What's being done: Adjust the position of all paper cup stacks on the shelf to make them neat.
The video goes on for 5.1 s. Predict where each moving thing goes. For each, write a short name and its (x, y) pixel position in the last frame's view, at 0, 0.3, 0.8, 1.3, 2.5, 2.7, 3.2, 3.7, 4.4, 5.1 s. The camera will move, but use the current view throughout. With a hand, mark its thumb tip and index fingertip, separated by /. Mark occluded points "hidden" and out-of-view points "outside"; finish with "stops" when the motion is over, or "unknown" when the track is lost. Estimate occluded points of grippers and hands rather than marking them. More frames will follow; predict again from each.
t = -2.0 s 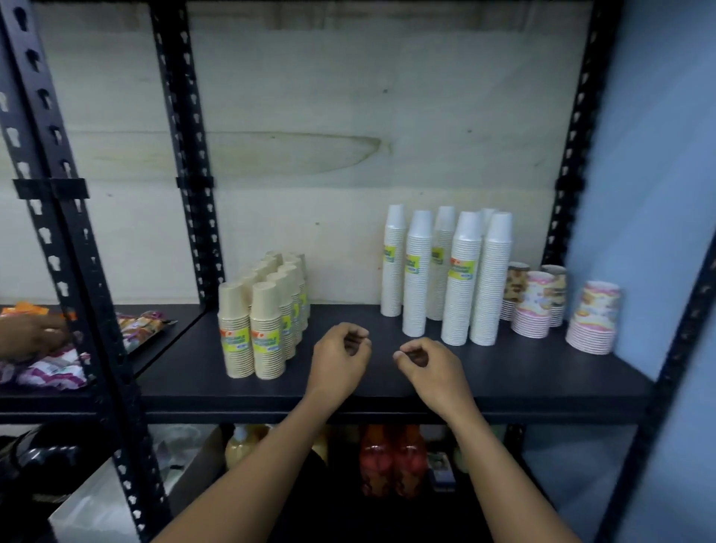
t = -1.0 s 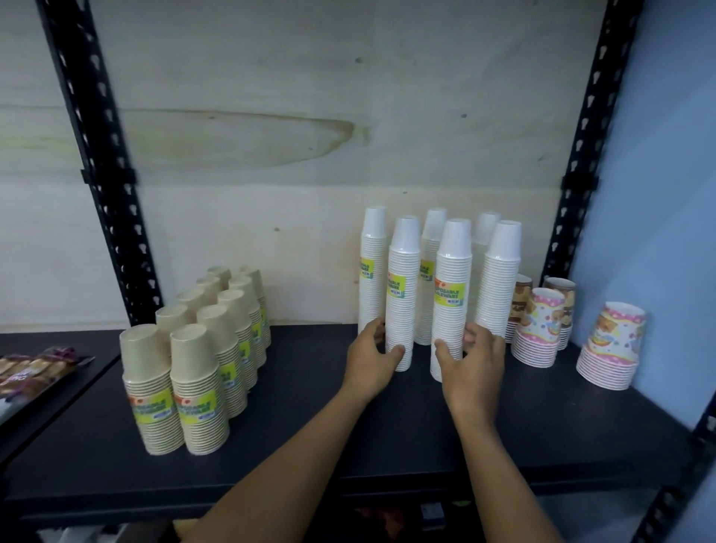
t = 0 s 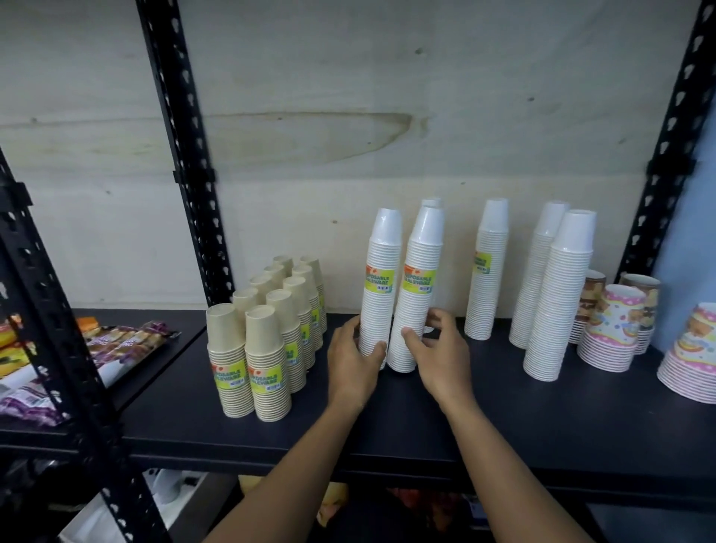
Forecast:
tall white paper cup stack: (380, 288) (368, 292) (365, 291) (362, 290) (371, 291) stops
tall white paper cup stack: (416, 289) (404, 293) (398, 292) (396, 292) (395, 295) (395, 295) (395, 295) (395, 295) (395, 295) hidden
tall white paper cup stack: (426, 266) (426, 266) (426, 266) (426, 266) (426, 266) (426, 266) (425, 263) (431, 267) (456, 291) (357, 310)
tall white paper cup stack: (487, 270) (487, 270) (487, 270) (487, 270) (487, 270) (487, 270) (486, 266) (489, 268) (496, 295) (397, 308)
left hand: (383, 341)/(364, 314) (381, 346)/(355, 323) (373, 357)/(355, 323) (368, 356)/(351, 321) (488, 347)/(470, 325) (479, 294)/(441, 273) (436, 301)/(404, 269) (442, 308)/(418, 282) (461, 347)/(453, 317) (371, 359)/(356, 324)
right hand: (406, 329)/(422, 311) (392, 345)/(414, 318) (388, 357)/(406, 321) (383, 355)/(405, 327) (499, 332)/(510, 318) (493, 315)/(501, 291) (478, 290)/(512, 268) (482, 295)/(506, 275) (489, 328)/(511, 298) (396, 344)/(411, 309)

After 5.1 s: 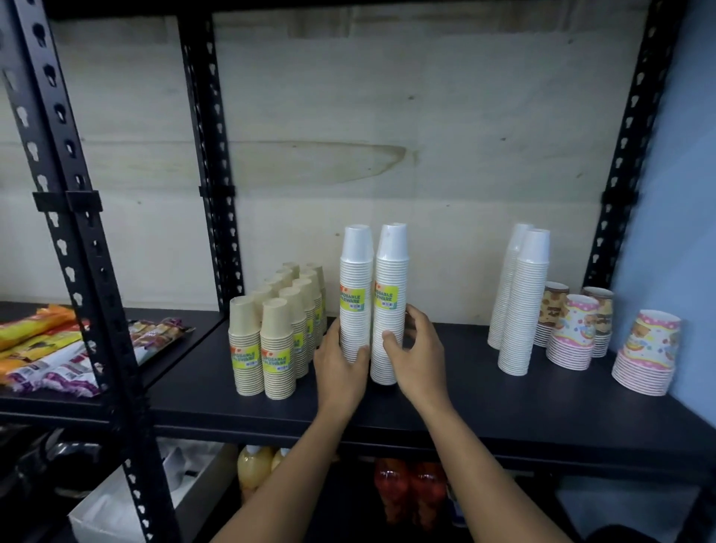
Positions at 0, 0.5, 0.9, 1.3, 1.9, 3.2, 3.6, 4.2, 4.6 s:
left hand: (366, 346)/(354, 317) (368, 351)/(347, 318) (359, 369)/(341, 333) (366, 363)/(343, 338) (358, 363)/(341, 333) (364, 362)/(340, 332) (392, 381)/(391, 375) (474, 353)/(468, 343) (489, 325)/(480, 303)
right hand: (388, 334)/(401, 305) (381, 343)/(405, 313) (378, 363)/(401, 344) (388, 363)/(401, 338) (376, 359)/(399, 338) (374, 361)/(399, 338) (419, 358)/(437, 346) (533, 363)/(549, 353) (517, 352)/(536, 327)

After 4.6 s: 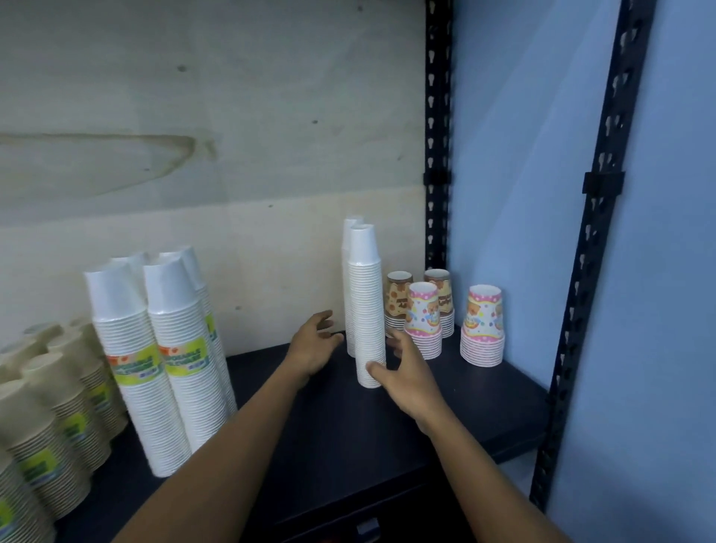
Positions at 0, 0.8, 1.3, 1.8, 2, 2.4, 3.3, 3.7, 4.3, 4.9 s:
tall white paper cup stack: (348, 288) (347, 296) (284, 344) (113, 415) (100, 428) (97, 425) (110, 409) (108, 408) (119, 403) (119, 404)
tall white paper cup stack: (367, 307) (385, 312) (347, 336) (216, 385) (191, 399) (191, 403) (179, 397) (176, 392) stops
left hand: (341, 337)/(330, 312) (355, 342)/(345, 315) (300, 412)/(280, 367) (155, 483)/(137, 431) (138, 493)/(116, 441) (156, 481)/(91, 463) (160, 495)/(108, 455) (144, 505)/(107, 450) (150, 502)/(118, 457) (142, 505)/(98, 474)
right hand: (369, 365)/(385, 329) (374, 372)/(390, 338) (333, 415)/(349, 371) (209, 470)/(236, 406) (187, 483)/(215, 419) (180, 491)/(228, 431) (173, 501)/(218, 432) (184, 503)/(217, 430) (181, 499)/(221, 433) (178, 505)/(226, 426)

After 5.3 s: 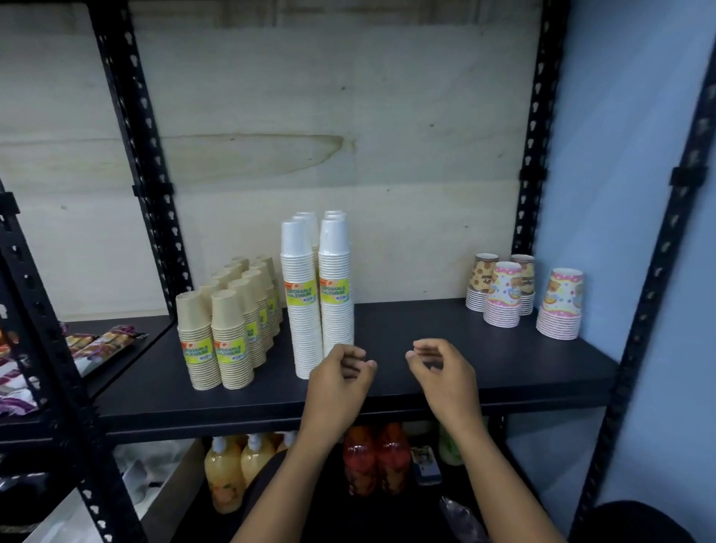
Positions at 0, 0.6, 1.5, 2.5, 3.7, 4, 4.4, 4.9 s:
pink cartoon paper cup stack: (503, 294) (503, 294) (500, 295) (407, 317) (398, 314) stops
pink cartoon paper cup stack: (562, 303) (562, 303) (562, 304) (448, 317) (435, 313) stops
left hand: (372, 362)/(365, 360) (496, 324)/(484, 315) (516, 308)/(485, 289) (420, 333)/(405, 309) (409, 334)/(385, 307) (407, 333)/(384, 307) (409, 336)/(387, 306) (421, 333)/(375, 302)
right hand: (409, 353)/(415, 348) (551, 321)/(573, 308) (554, 317)/(581, 301) (455, 330)/(459, 301) (434, 333)/(447, 307) (435, 335)/(448, 307) (436, 336)/(449, 309) (440, 333)/(462, 305)

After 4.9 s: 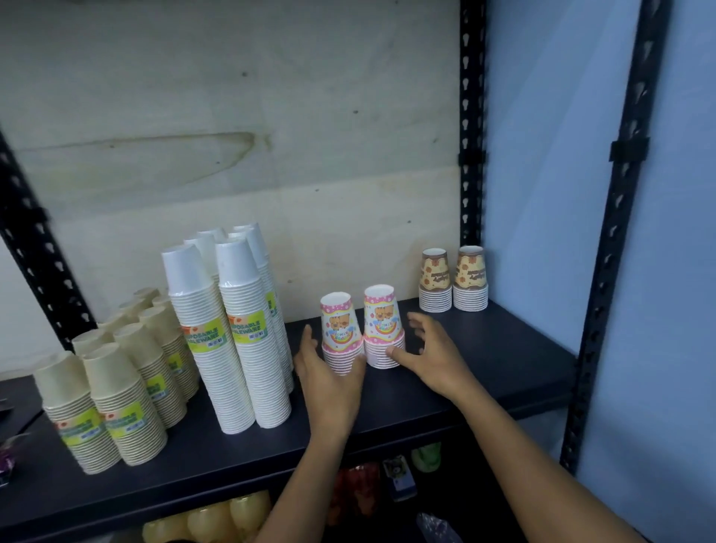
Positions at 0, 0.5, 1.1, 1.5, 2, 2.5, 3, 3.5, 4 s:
brown patterned paper cup stack: (435, 280) (435, 280) (435, 280) (436, 278) (455, 282) (427, 332) (345, 359) (340, 364) (347, 358)
brown patterned paper cup stack: (471, 279) (471, 279) (471, 279) (469, 278) (495, 293) (477, 337) (406, 353) (401, 353) (397, 351)
left hand: (364, 357)/(308, 327) (446, 281)/(419, 254) (454, 278)/(412, 262) (452, 287)/(421, 272) (471, 297)/(439, 272) (447, 355)/(402, 318) (365, 380)/(319, 348) (359, 400)/(313, 356) (360, 395)/(320, 353)
right hand: (385, 353)/(409, 314) (467, 304)/(480, 279) (476, 283)/(499, 264) (461, 286)/(478, 269) (484, 301)/(508, 278) (465, 353)/(489, 324) (396, 371)/(419, 339) (398, 389)/(418, 338) (395, 386)/(415, 346)

